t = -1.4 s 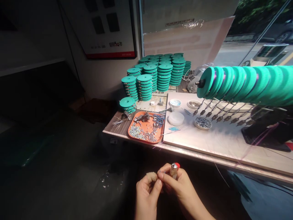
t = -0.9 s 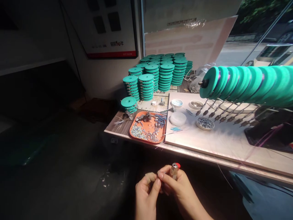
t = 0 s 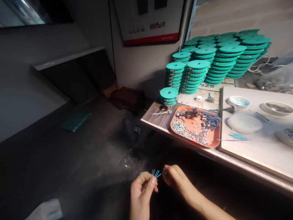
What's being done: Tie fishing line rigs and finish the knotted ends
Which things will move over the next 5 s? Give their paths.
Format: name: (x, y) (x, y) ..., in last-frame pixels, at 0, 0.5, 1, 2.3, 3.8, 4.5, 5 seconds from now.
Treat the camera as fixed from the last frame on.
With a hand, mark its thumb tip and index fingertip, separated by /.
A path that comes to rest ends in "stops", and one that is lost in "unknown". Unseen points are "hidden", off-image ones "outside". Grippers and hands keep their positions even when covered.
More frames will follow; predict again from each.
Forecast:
lighter with red top: (165, 174) (165, 175) (163, 176) (165, 179) (167, 170) (176, 177) (183, 164)
bunch of blue rig sleeves: (156, 174) (156, 175) (156, 176) (158, 181) (162, 184) (178, 206) (175, 180)
left hand: (156, 176)/(156, 185) (156, 176)/(156, 186) (156, 177)/(156, 187) (158, 182)/(154, 191) (161, 184)/(161, 193) (175, 200)/(176, 200) (172, 180)/(174, 174)
right hand: (163, 163)/(172, 185) (163, 164)/(170, 185) (162, 165)/(169, 188) (161, 168)/(171, 188) (166, 163)/(165, 184) (175, 202)/(174, 204) (174, 182)/(176, 182)

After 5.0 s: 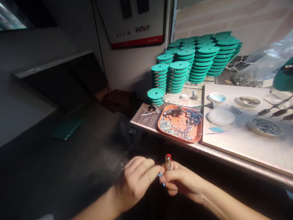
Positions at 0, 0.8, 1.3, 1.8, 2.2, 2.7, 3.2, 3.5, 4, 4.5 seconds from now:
lighter with red top: (168, 163) (175, 166) (174, 168) (173, 167) (179, 161) (172, 166) (173, 166) (173, 167) (165, 172) (163, 173)
bunch of blue rig sleeves: (162, 179) (161, 169) (159, 166) (159, 167) (153, 165) (156, 169) (156, 166) (156, 165) (153, 170) (155, 171)
left hand: (158, 180)/(161, 174) (165, 173)/(165, 187) (161, 169)/(164, 171) (161, 170)/(163, 177) (153, 168)/(154, 172) (158, 170)/(163, 172) (158, 169)/(160, 172) (158, 169)/(160, 172) (152, 172)/(153, 178) (152, 173)/(153, 181)
right hand: (161, 181)/(163, 181) (162, 169)/(166, 176) (158, 168)/(159, 172) (158, 169)/(160, 171) (164, 164)/(163, 163) (157, 167)/(157, 172) (158, 166)/(156, 170) (157, 167)/(156, 170) (165, 160)/(163, 180) (162, 163)/(168, 183)

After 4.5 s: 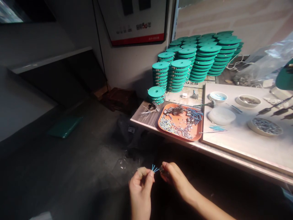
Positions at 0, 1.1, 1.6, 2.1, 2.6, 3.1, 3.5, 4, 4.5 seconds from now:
lighter with red top: (163, 170) (161, 170) (161, 170) (161, 170) (161, 170) (160, 172) (160, 171) (160, 172) (168, 162)
bunch of blue rig sleeves: (155, 169) (152, 169) (153, 170) (153, 170) (153, 170) (155, 173) (156, 174) (157, 177) (163, 171)
left hand: (152, 171)/(153, 178) (149, 172)/(149, 179) (150, 171)/(150, 180) (150, 171)/(150, 180) (151, 172)/(151, 181) (152, 172)/(151, 183) (154, 174)/(153, 185) (154, 177)/(151, 189) (161, 170)/(159, 182)
right hand: (162, 160)/(168, 181) (160, 159)/(164, 182) (160, 160)/(166, 182) (159, 160)/(166, 182) (160, 161)/(165, 182) (160, 162)/(167, 182) (160, 162)/(166, 182) (160, 161)/(167, 182) (168, 152)/(170, 174)

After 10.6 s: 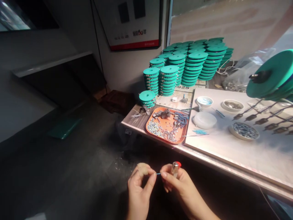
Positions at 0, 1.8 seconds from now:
lighter with red top: (175, 169) (205, 179)
single blue rig sleeve: (158, 174) (181, 174)
left hand: (154, 175)/(155, 178) (176, 168)/(178, 178)
right hand: (161, 171)/(162, 177) (183, 173)/(184, 185)

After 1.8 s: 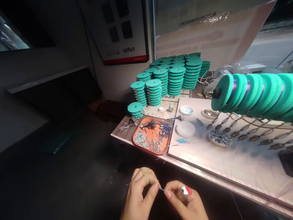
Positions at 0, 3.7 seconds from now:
lighter with red top: (185, 193) outside
left hand: (158, 182)/(160, 193) (187, 122)/(186, 120)
right hand: (163, 188)/(166, 200) outside

